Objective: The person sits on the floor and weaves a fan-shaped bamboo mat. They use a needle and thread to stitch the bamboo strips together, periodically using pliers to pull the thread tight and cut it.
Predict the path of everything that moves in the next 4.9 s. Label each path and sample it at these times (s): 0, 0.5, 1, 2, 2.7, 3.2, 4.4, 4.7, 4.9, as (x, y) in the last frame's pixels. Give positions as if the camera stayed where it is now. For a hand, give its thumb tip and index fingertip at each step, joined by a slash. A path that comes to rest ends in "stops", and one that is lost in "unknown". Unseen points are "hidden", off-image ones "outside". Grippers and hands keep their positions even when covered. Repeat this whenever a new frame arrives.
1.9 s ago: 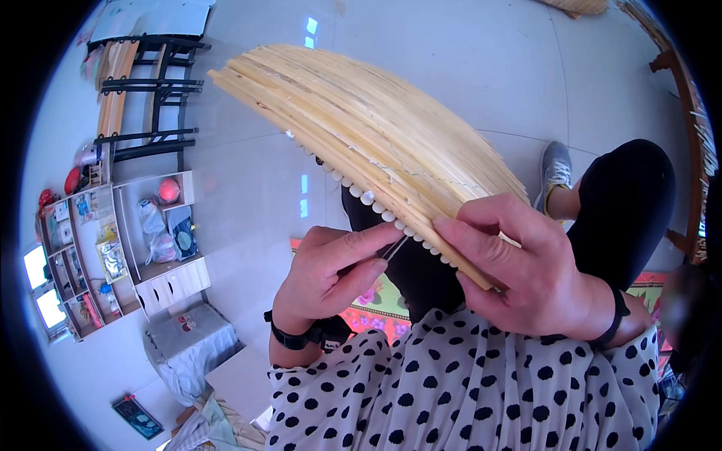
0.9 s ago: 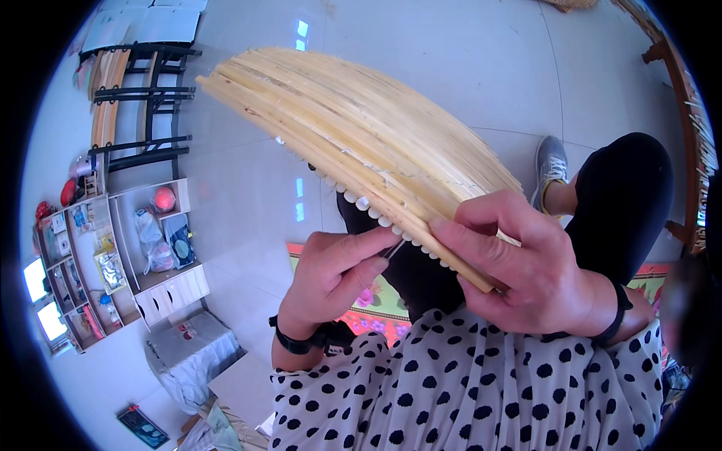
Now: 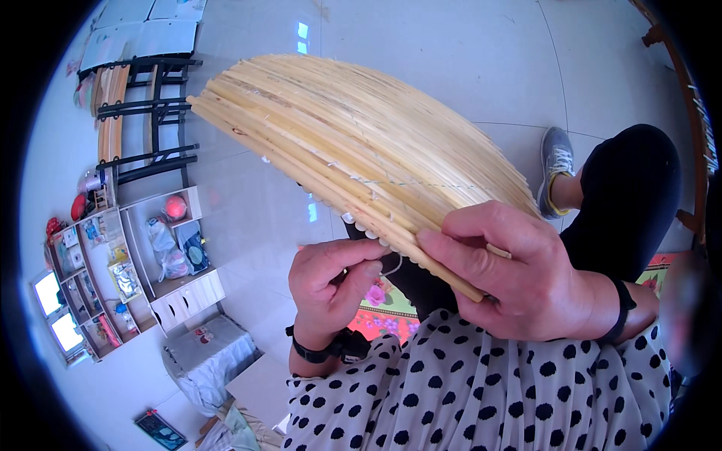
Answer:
round woven bamboo mat: (367, 150) (365, 153) (375, 147) (363, 109) (372, 107) (371, 103) (364, 102) (356, 99) (360, 129)
needle with white thread: (394, 263) (395, 264) (421, 227) (433, 186) (400, 199) (415, 192) (432, 182) (421, 186) (408, 208)
left hand: (378, 257)/(380, 246) (383, 267)/(387, 244) (396, 246)/(412, 211) (409, 203)/(414, 200) (378, 220)/(371, 232) (399, 217)/(393, 232) (407, 215)/(412, 205) (396, 221)/(396, 212) (384, 237)/(389, 223)
right hand: (466, 276)/(424, 236) (469, 274)/(425, 235) (501, 251)/(461, 196) (466, 171)/(474, 153) (474, 162)/(490, 156) (481, 161)/(491, 146) (480, 171)/(479, 152) (477, 204)/(470, 160) (457, 232)/(450, 188)

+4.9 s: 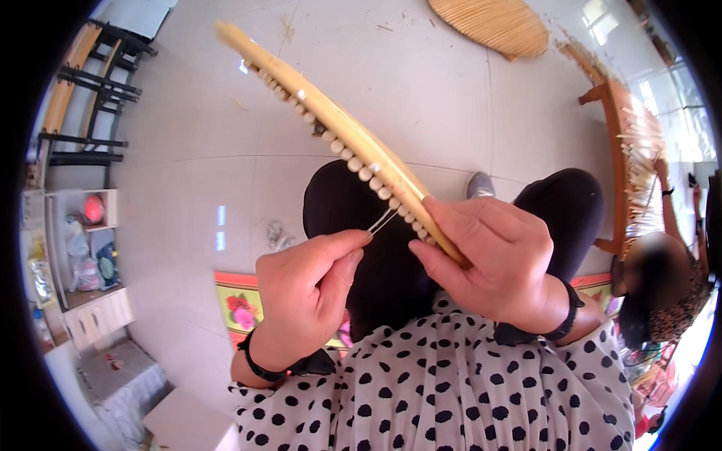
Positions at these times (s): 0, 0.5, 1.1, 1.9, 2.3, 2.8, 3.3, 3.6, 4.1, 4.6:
round woven bamboo mat: (352, 141) (353, 147) (363, 144) (371, 149) (375, 146) (384, 144) (389, 156) (399, 165) (412, 156) (424, 164)
needle with white thread: (381, 221) (357, 252) (355, 258) (345, 255) (351, 252) (360, 252) (383, 219) (383, 222) (399, 212) (421, 214)
left hand: (354, 249)/(363, 234) (336, 266)/(347, 253) (342, 264)/(348, 252) (329, 258)/(334, 254) (337, 256)/(342, 251) (347, 256)/(350, 250) (352, 252)/(348, 246) (349, 257)/(350, 254) (364, 244)/(350, 243) (374, 256)/(367, 236)
right hand: (426, 244)/(432, 201) (416, 273)/(418, 234) (416, 282)/(419, 238) (425, 283)/(421, 243) (424, 280)/(424, 243) (435, 282)/(433, 251) (415, 280)/(419, 235) (417, 277)/(415, 237) (426, 281)/(427, 252) (424, 286)/(426, 260)

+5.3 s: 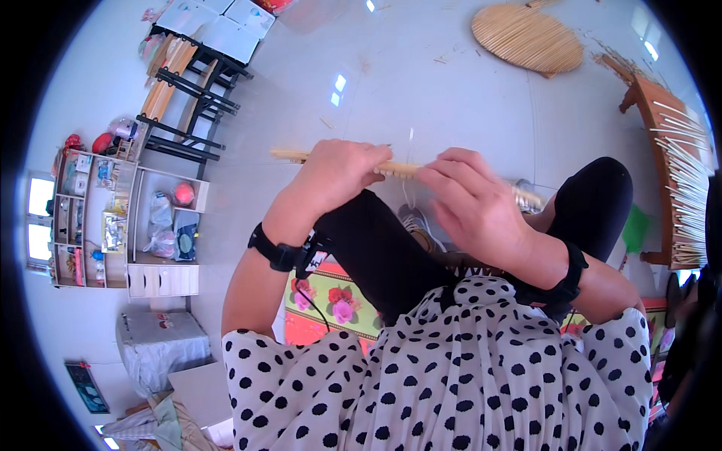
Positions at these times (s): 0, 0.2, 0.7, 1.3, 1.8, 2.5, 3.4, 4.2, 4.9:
round woven bamboo mat: (400, 170) (414, 146) (478, 92) (481, 105) (507, 121) (481, 134) (483, 139) (515, 132) (505, 136)
needle with white thread: (407, 163) (404, 138) (481, 113) hidden hidden hidden (517, 152) hidden hidden
green-handled scissors: hidden hidden hidden hidden (363, 287) (373, 280) (408, 211) (355, 290) (356, 292)
left hand: (378, 180)/(378, 161) (380, 146)/(373, 133) (459, 126)/(449, 113) (493, 200)/(483, 180) (310, 258)/(307, 255) (397, 284)/(386, 292) (426, 258)/(418, 225) (374, 294)/(364, 301) (411, 319)/(405, 323)
right hand: (441, 194)/(429, 176) (466, 188)/(467, 177) (466, 74)/(501, 85) (503, 104)/(521, 103) (551, 88)/(567, 94) (513, 101)/(531, 94) (516, 105)/(523, 100) (569, 59)/(575, 59) (546, 72)/(552, 66)

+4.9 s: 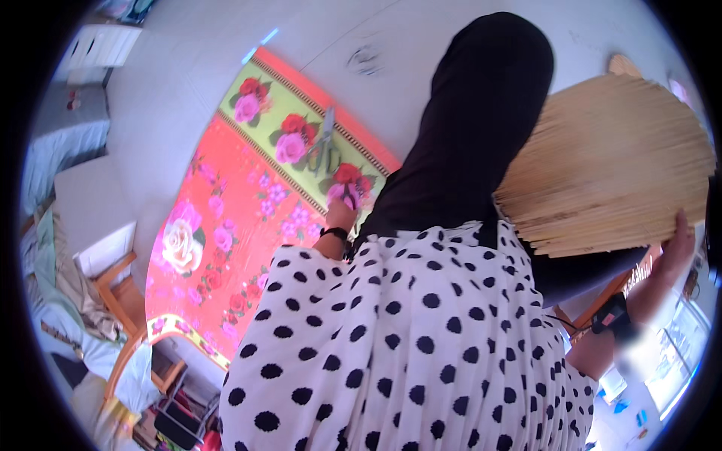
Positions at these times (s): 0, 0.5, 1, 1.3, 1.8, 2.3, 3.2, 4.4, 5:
round woven bamboo mat: (609, 167) (638, 176) (643, 175) (649, 177) (652, 175) (651, 166) (648, 174) (653, 167) (650, 166)
needle with white thread: hidden (631, 205) (634, 210) (637, 213) (635, 208) (626, 198) (600, 161) (650, 211) (637, 177)
dark metal pliers: hidden (330, 91) (601, 183) (609, 218) (619, 223) (614, 217) (378, 110) hidden hidden
left hand: (352, 199)/(341, 197) (329, 91)/(321, 83) (584, 211)/(575, 202) (587, 239)/(582, 225) (595, 245)/(594, 233) (597, 232)/(593, 226) (374, 123)/(369, 123) (643, 196)/(649, 197) (623, 147)/(631, 150)
right hand: (677, 205)/(676, 200) (664, 207)/(662, 206) (668, 206)/(664, 203) (671, 207)/(666, 204) (673, 202)/(667, 201) (662, 193)/(659, 205) (652, 205)/(657, 222) (627, 213)/(641, 214) (626, 206)/(640, 210)

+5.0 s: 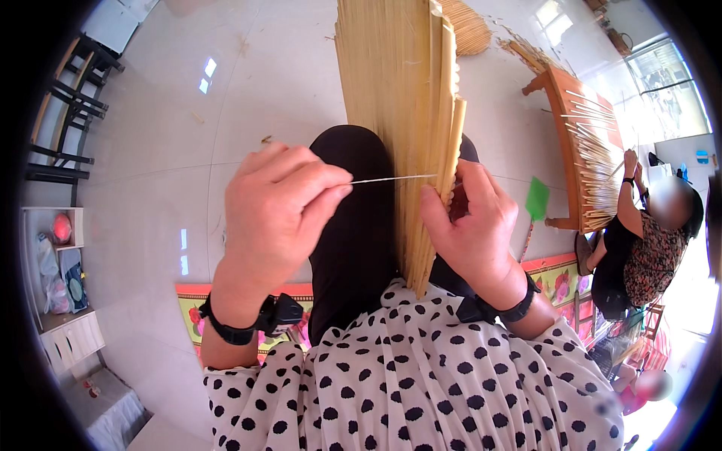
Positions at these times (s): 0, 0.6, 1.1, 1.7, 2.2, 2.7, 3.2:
round woven bamboo mat: (408, 118) (413, 124) (426, 120) (418, 118) stops
needle with white thread: (381, 179) (310, 184) (291, 103) (284, 89) (429, 163) (424, 178) (424, 180)
left hand: (338, 184)/(336, 185) (266, 195)/(254, 190) (267, 121)/(305, 116) (268, 111)/(295, 107) (400, 181)/(386, 181) (387, 193)/(397, 182) (385, 194)/(396, 183)
right hand: (426, 189)/(444, 168) (438, 189)/(457, 171) (438, 188)/(458, 172) (437, 186)/(455, 178) (442, 190)/(460, 160) stops

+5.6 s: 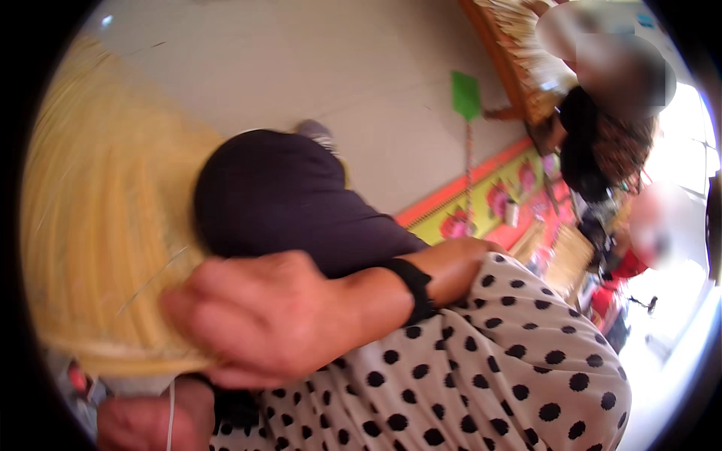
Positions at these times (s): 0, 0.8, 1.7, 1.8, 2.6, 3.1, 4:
round woven bamboo mat: (118, 225) (173, 165) (172, 166) (171, 167) (173, 165) (173, 166) (165, 184)
right hand: (213, 363)/(180, 299) (272, 264)/(254, 222) (270, 265)/(253, 224) (270, 265)/(252, 225) (270, 265)/(255, 223) (270, 264)/(250, 222) (256, 276)/(227, 239)

